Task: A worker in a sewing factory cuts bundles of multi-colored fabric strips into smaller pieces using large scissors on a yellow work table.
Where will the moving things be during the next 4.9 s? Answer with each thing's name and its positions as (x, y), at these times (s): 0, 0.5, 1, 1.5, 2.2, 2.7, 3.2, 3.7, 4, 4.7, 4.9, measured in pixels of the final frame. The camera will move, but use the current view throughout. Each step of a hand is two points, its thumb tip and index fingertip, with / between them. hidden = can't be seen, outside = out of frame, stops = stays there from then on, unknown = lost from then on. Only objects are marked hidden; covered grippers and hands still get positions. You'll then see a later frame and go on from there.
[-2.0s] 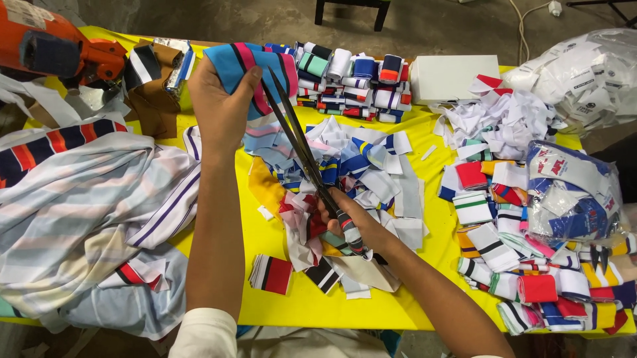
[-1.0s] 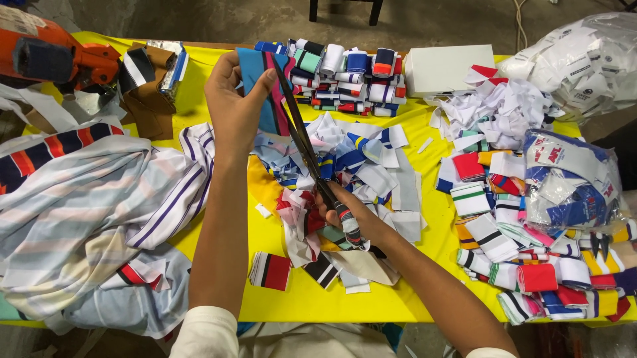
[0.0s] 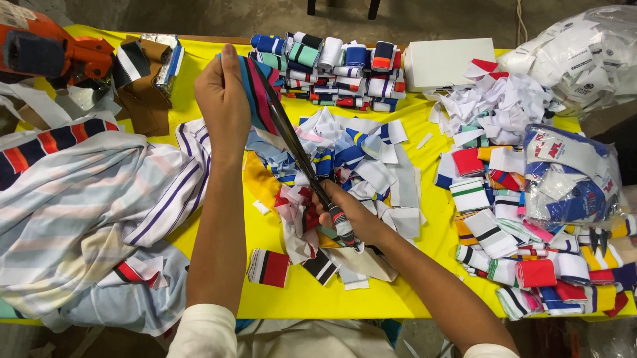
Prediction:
large black scissors: (305, 166) (310, 166) (317, 164) (313, 166) (305, 171) (315, 165) (305, 167) (305, 168) (311, 166) (321, 166) (320, 165)
blue fabric strip with pink and black stripes: (255, 92) (265, 76) (278, 95) (270, 85) (251, 75) (274, 79) (264, 88) (252, 54) (256, 55) (267, 63) (269, 67)
left hand: (229, 51)/(241, 82) (241, 65)/(249, 53) (263, 60)/(275, 75) (255, 58)/(262, 69) (231, 64)/(228, 56) (272, 68)/(245, 47) (249, 50)/(252, 87) (239, 57)/(248, 49) (267, 62)/(246, 42) (270, 59)/(263, 50) (264, 55)/(255, 40)
right hand: (322, 189)/(310, 200) (320, 213)/(312, 198) (329, 211)/(316, 194) (320, 198)/(314, 194) (314, 222)/(310, 204) (321, 193)/(312, 192) (314, 218)/(310, 198) (315, 220)/(310, 199) (316, 204)/(312, 194) (339, 180)/(324, 189) (328, 178)/(321, 187)

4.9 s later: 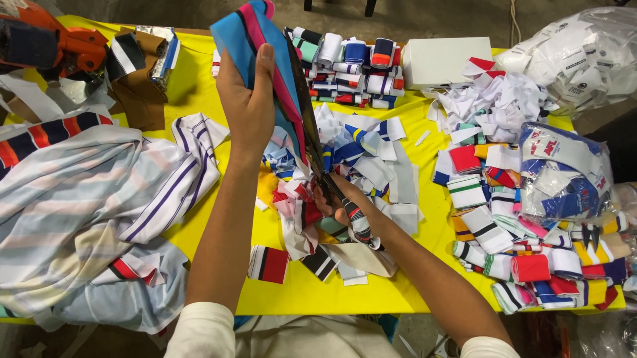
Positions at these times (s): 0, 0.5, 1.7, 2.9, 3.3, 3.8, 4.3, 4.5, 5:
blue fabric strip with pink and black stripes: (271, 65) (272, 59) (279, 75) (280, 76) (278, 77) stops
left hand: (266, 53)/(257, 37) (284, 59)/(271, 45) (261, 57)/(267, 51) (265, 59)/(255, 46) (261, 57)/(262, 54) (258, 57)/(260, 57) (254, 56)/(257, 56) stops
right hand: (325, 177)/(318, 186) (333, 175)/(326, 188) (333, 169)/(321, 184) (329, 184)/(323, 190) (328, 177)/(321, 186) (323, 206)/(317, 192) (320, 208)/(314, 194) (319, 206)/(316, 198) (316, 204)/(318, 200)

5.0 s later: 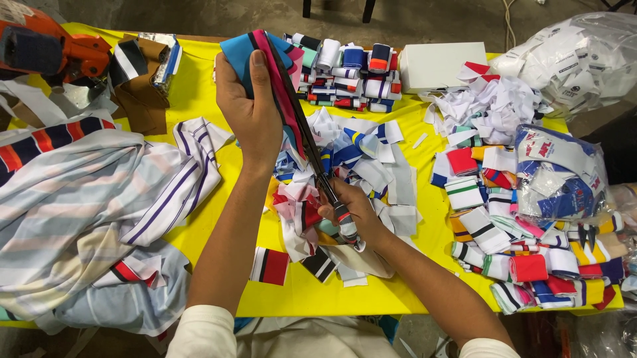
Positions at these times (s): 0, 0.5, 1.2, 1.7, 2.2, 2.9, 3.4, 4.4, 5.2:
large black scissors: (316, 165) (328, 166) (333, 174) (336, 180) stops
blue fabric strip with pink and black stripes: (277, 80) (249, 79) (274, 86) (331, 114) (351, 120) (343, 129) (370, 107) (276, 124) (166, 68)
left hand: (257, 60)/(257, 57) (212, 44)/(224, 58) (257, 53)/(260, 54) (338, 96)/(333, 89) (353, 133)/(349, 97) (337, 157)/(354, 89) (322, 174)/(322, 133) (246, 142)/(248, 121) (130, 100)/(106, 39)
right hand: (317, 204)/(319, 200) (345, 210)/(338, 189) (377, 189)/(361, 164) (351, 108)/(350, 111) (372, 108)/(372, 101) (354, 140)/(346, 128) (459, 74)/(425, 50) (344, 197)/(327, 137) (348, 112)/(327, 107)

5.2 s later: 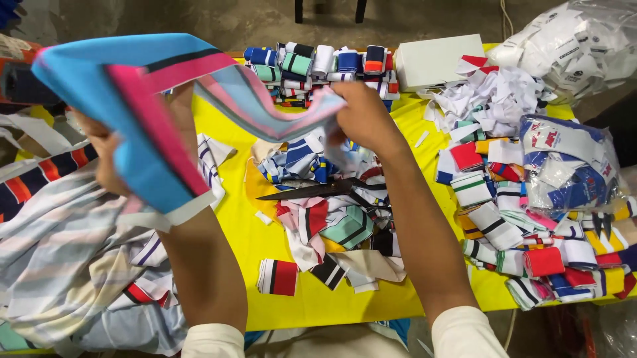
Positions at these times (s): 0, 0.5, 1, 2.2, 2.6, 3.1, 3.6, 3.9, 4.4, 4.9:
large black scissors: (336, 189) (336, 189) (336, 187) (329, 165) (328, 174) (334, 170) (343, 166) (343, 187) (328, 209) (328, 209)
blue fabric strip with pink and black stripes: (159, 89) (247, 88) (246, 96) (216, 85) (249, 87) (269, 94) (232, 93) (200, 101) (238, 103) (271, 110)
thin white fabric trimming: hidden hidden hidden hidden hidden hidden (253, 106) (219, 94) (268, 109) (298, 141)
left hand: (124, 126)/(97, 68) (262, 89)/(221, 49) (254, 85)/(221, 51) (206, 61)/(182, 39) (283, 116)/(239, 52) (297, 131)/(250, 56) (248, 81)/(215, 44) (200, 64)/(161, 39) (275, 97)/(240, 50) (300, 112)/(279, 65)
right hand: (344, 116)/(323, 113) (379, 193)/(369, 179) (384, 210)/(372, 190) (369, 226)/(341, 200) (390, 230)/(335, 193) (390, 230)/(339, 191) (401, 225)/(356, 199) (386, 236)/(375, 196) (349, 184)/(349, 159) (302, 140)/(297, 144)

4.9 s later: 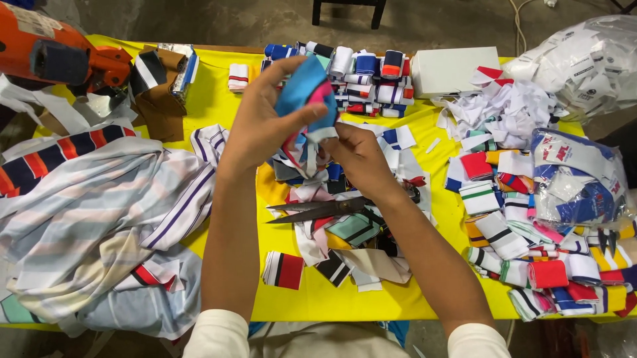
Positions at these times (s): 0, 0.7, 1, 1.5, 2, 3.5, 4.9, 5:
blue fabric strip with pink and black stripes: (307, 101) (260, 144) (293, 155) (293, 155) (293, 155) (330, 141) (266, 112) (266, 112)
thin white fabric trimming: (318, 137) (378, 107) (425, 115) (424, 119) (338, 140) hidden hidden hidden
left hand: (326, 108)/(308, 61) (267, 98)/(242, 90) (328, 189)/(341, 149) (309, 117)/(311, 113) (335, 136)/(334, 109) (314, 131)/(313, 110) (239, 55)/(242, 64) (243, 57)/(243, 75)
right hand: (321, 136)/(316, 140) (418, 84)/(392, 79) (500, 83)/(483, 58) (588, 89)/(567, 72) (345, 138)/(344, 144) (355, 110)/(342, 101) (387, 227)/(369, 193) (393, 233)/(369, 194)

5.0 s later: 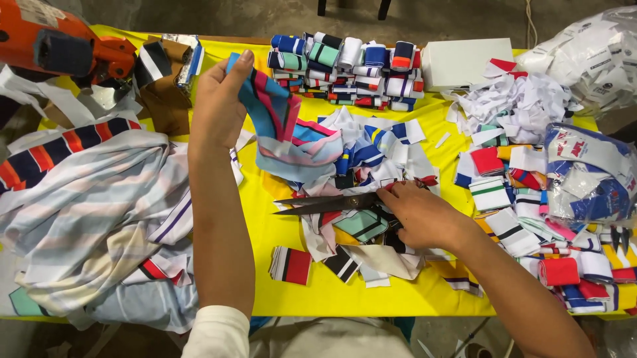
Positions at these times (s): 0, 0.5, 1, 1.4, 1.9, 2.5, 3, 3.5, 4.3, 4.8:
large black scissors: (350, 203) (354, 197) (354, 197) (336, 171) (338, 167) (333, 175) (349, 167) (348, 171) (354, 168) (355, 168)
blue fabric strip with pink and black stripes: (274, 111) (283, 112) (260, 107) (264, 98) (264, 89) (280, 88) (311, 84) (319, 94) (335, 86) (329, 83)
left hand: (249, 54)/(249, 73) (250, 59)/(274, 69) (217, 51)/(232, 69) (224, 50)/(236, 56) (263, 63)/(240, 39) (290, 75)/(264, 54) (332, 88)/(299, 50) (306, 64)/(302, 71) (343, 91)/(328, 59) (339, 94)/(316, 57)
right hand: (401, 233)/(377, 193) (407, 210)/(371, 189) (407, 241)/(361, 193) (347, 234)/(334, 194) (356, 223)/(330, 188) (351, 233)/(328, 195) (365, 226)/(335, 183) (358, 225)/(335, 188) (347, 168)/(337, 185) (350, 190)/(334, 176)

